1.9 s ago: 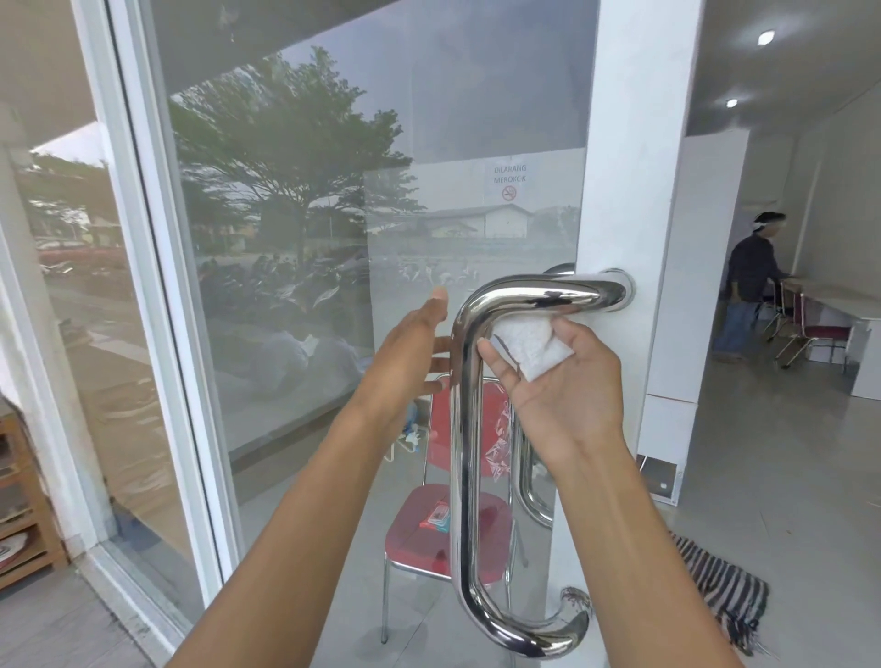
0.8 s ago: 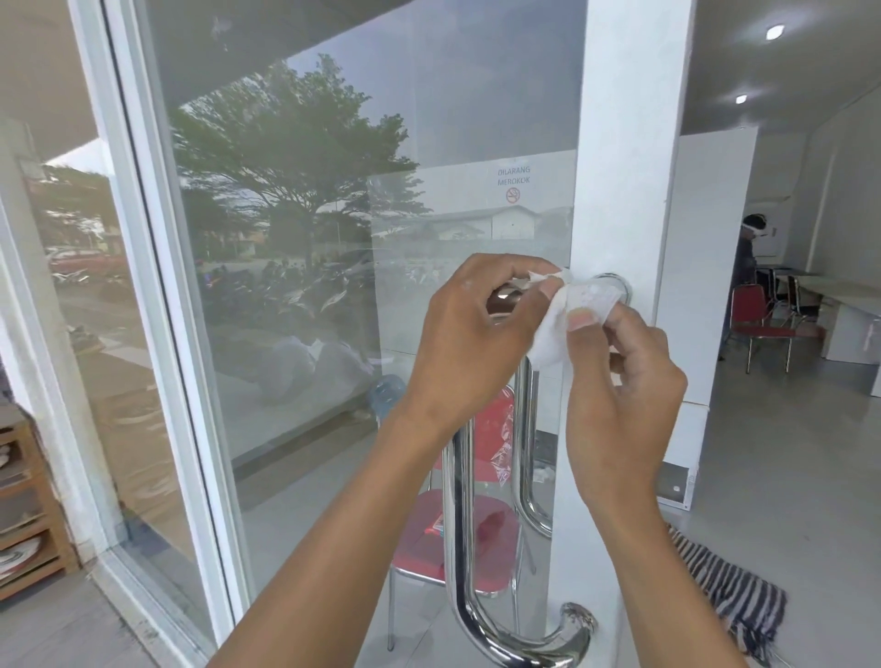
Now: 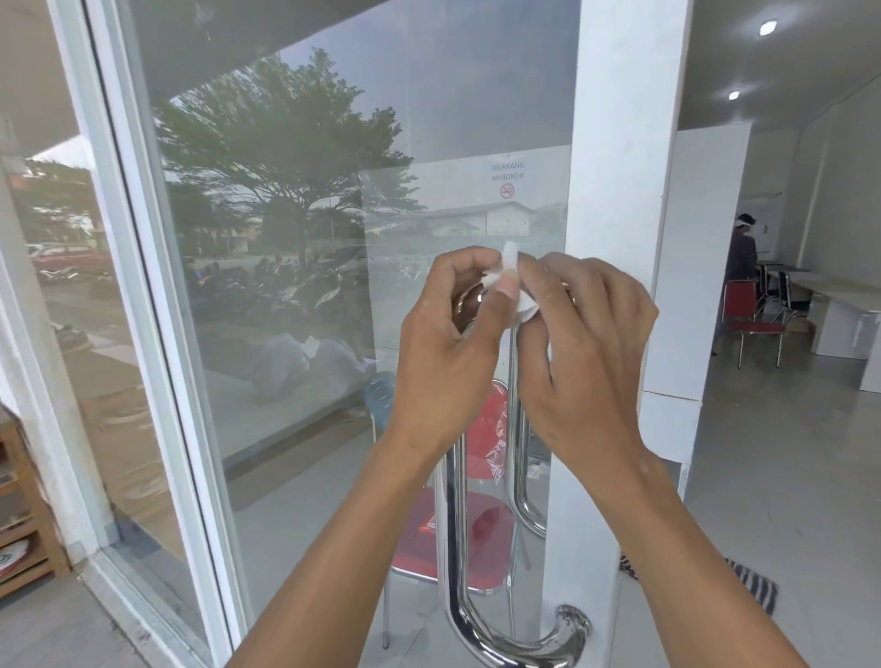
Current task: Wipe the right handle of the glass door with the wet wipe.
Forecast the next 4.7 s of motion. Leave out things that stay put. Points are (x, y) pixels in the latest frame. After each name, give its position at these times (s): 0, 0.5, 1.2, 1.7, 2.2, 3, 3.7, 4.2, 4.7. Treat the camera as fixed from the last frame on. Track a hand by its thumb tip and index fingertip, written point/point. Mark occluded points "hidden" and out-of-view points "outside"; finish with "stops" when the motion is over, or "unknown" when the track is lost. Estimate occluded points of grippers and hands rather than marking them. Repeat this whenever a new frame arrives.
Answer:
white wet wipe: (512, 288) (509, 287) (524, 278) (533, 276) (463, 278) (428, 330) (447, 344) (430, 429) (416, 394)
left hand: (507, 278)/(506, 262) (497, 274)/(487, 253) (486, 281)/(490, 265) (461, 288)/(479, 279) (401, 309)/(435, 296) (407, 336)/(451, 353) (425, 332)/(433, 317) (369, 346)/(408, 348) (361, 355)/(404, 355)
right hand: (543, 310)/(518, 258) (531, 283)/(514, 261) (529, 268)/(524, 269) (581, 255)/(557, 283) (479, 275)/(503, 277) (437, 327)/(432, 327) (432, 317)/(412, 334) (420, 405)/(420, 402) (399, 358)/(404, 360)

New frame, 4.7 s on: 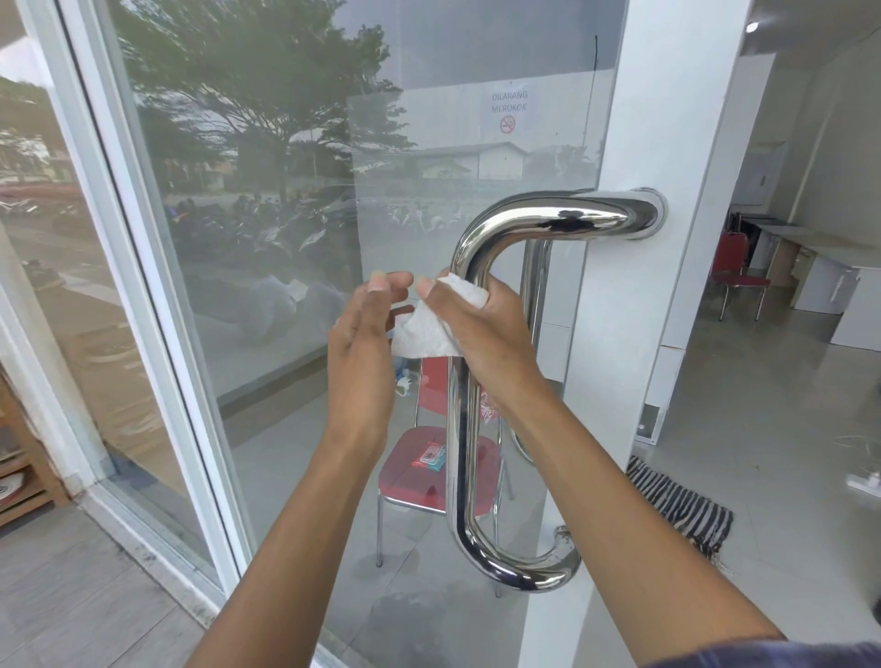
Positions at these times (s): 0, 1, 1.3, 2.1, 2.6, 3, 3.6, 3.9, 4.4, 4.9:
white wet wipe: (434, 320) (432, 414) (432, 463) (475, 576) (488, 549) (482, 552) (511, 601) (547, 597) (541, 592) (555, 566)
left hand: (375, 276)/(421, 279) (396, 348)/(436, 352) (407, 367)/(437, 363) (422, 440)/(415, 413) (421, 445)/(428, 428) (426, 454)/(450, 446) (442, 466)/(483, 473) (447, 471)/(485, 470) (451, 473)/(486, 474) (451, 473)/(473, 463)
right hand: (414, 282)/(422, 283) (418, 369)/(432, 358) (427, 423)/(435, 392) (459, 552)/(481, 524) (495, 527)/(494, 513) (489, 524)/(495, 539) (519, 572)/(513, 550) (550, 565)/(540, 543) (555, 556)/(536, 548) (574, 547)/(558, 551)

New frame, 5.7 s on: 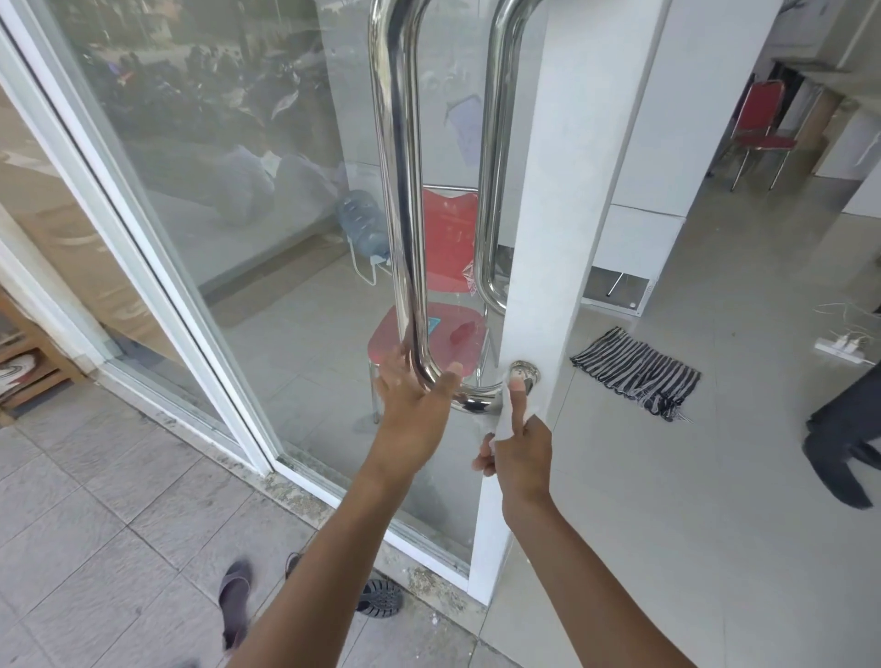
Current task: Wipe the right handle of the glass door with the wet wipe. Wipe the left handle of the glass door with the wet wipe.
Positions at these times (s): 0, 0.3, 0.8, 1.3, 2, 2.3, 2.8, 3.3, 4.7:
white wet wipe: (509, 413) (556, 446) (620, 455) (664, 360) (587, 264) (553, 258) (537, 241) (459, 275) (404, 307)
left hand: (455, 362)/(412, 333) (507, 410)/(499, 426) (619, 458)/(626, 447) (636, 338)/(645, 340) (565, 253)/(573, 258) (527, 246)/(540, 244) (514, 236)/(523, 234) (442, 278)/(446, 279) (399, 317)/(393, 314)
right hand: (515, 391)/(485, 425) (552, 413)/(535, 431) (622, 429)/(611, 428) (662, 347)/(651, 351) (590, 261)/(588, 275) (556, 252)/(564, 261) (541, 236)/(536, 240) (459, 270)/(456, 273) (405, 307)/(409, 303)

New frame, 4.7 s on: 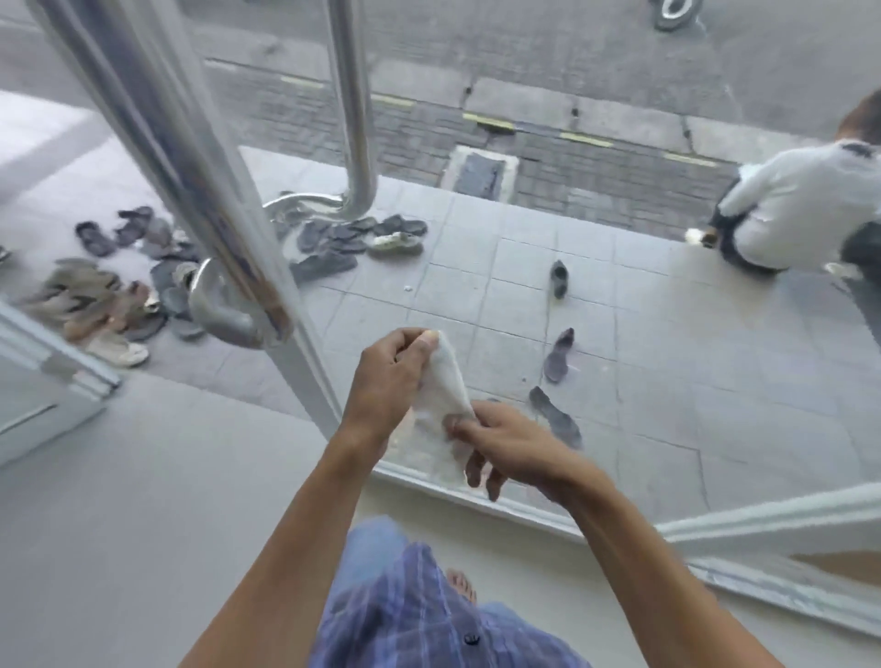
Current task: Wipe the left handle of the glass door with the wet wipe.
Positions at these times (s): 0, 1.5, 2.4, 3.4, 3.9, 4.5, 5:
white wet wipe: (440, 399) (319, 311) (259, 305) (258, 270) (190, 247) (263, 251) (228, 224)
left hand: (427, 330)/(439, 337) (267, 356)/(275, 346) (222, 310)/(239, 295) (178, 245)/(202, 239) (151, 250)/(168, 233) (134, 260)/(187, 254) (119, 261)/(183, 249)
right hand: (443, 420)/(443, 440) (347, 302)/(349, 298) (257, 307)/(272, 303) (277, 249)/(248, 252) (258, 172)/(182, 240) (274, 266)/(220, 251) (253, 194)/(223, 133)

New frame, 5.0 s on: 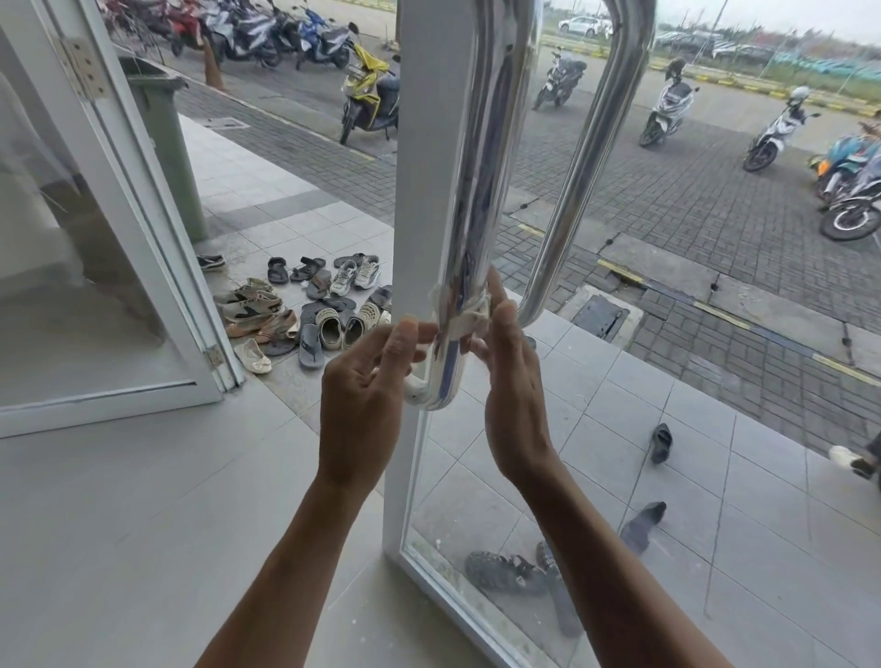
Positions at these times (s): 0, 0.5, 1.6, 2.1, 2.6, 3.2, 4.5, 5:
white wet wipe: (464, 317) (460, 325) (468, 345) (457, 303) (466, 252) (455, 239) (444, 383) (441, 388)
left hand: (398, 320)/(432, 324) (407, 302)/(423, 300) (404, 288)/(421, 277) (404, 253)/(432, 239) (395, 246)/(441, 240) (398, 245)/(451, 233) (386, 318)/(417, 317) (386, 377)/(417, 392)
right hand: (497, 306)/(483, 261) (442, 323)/(473, 292) (474, 350)/(458, 305) (415, 294)/(434, 272) (452, 232)/(452, 220) (474, 212)/(466, 186) (474, 355)/(440, 373) (462, 370)/(474, 364)

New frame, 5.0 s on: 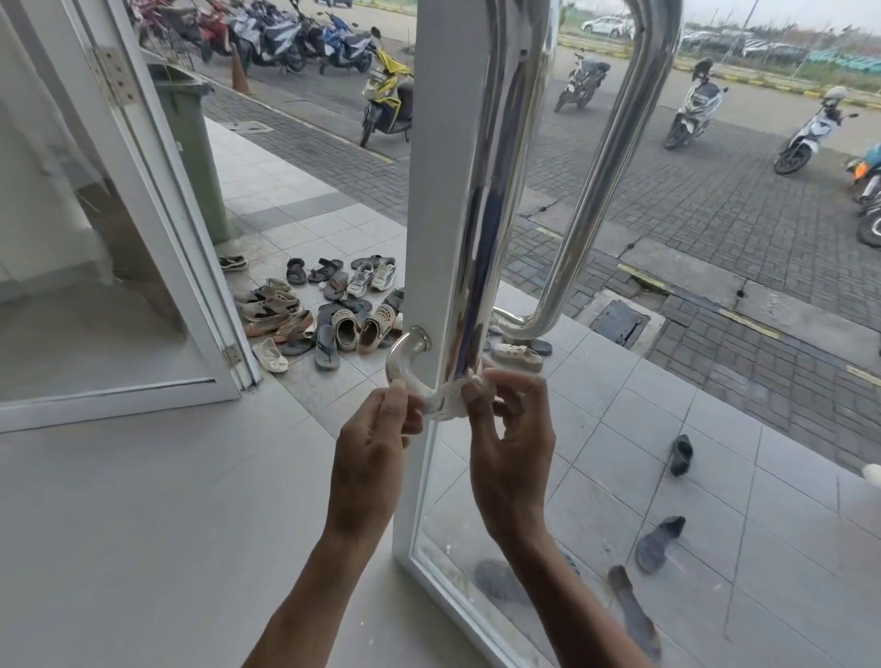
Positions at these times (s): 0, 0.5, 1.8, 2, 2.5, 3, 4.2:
white wet wipe: (447, 401) (433, 411) (414, 372) (417, 363) (411, 340) (407, 358) (409, 344)
left hand: (392, 388)/(424, 404) (408, 413)/(439, 389) (404, 386)/(418, 353) (398, 359)/(408, 335) (409, 325)/(415, 336) (410, 329)/(419, 371) (414, 343)/(391, 358)
right hand: (469, 383)/(482, 378) (449, 401)/(443, 410) (492, 370)/(450, 367) (489, 362)/(434, 364) (490, 368)/(444, 394) (496, 363)/(444, 381) (492, 368)/(443, 386)

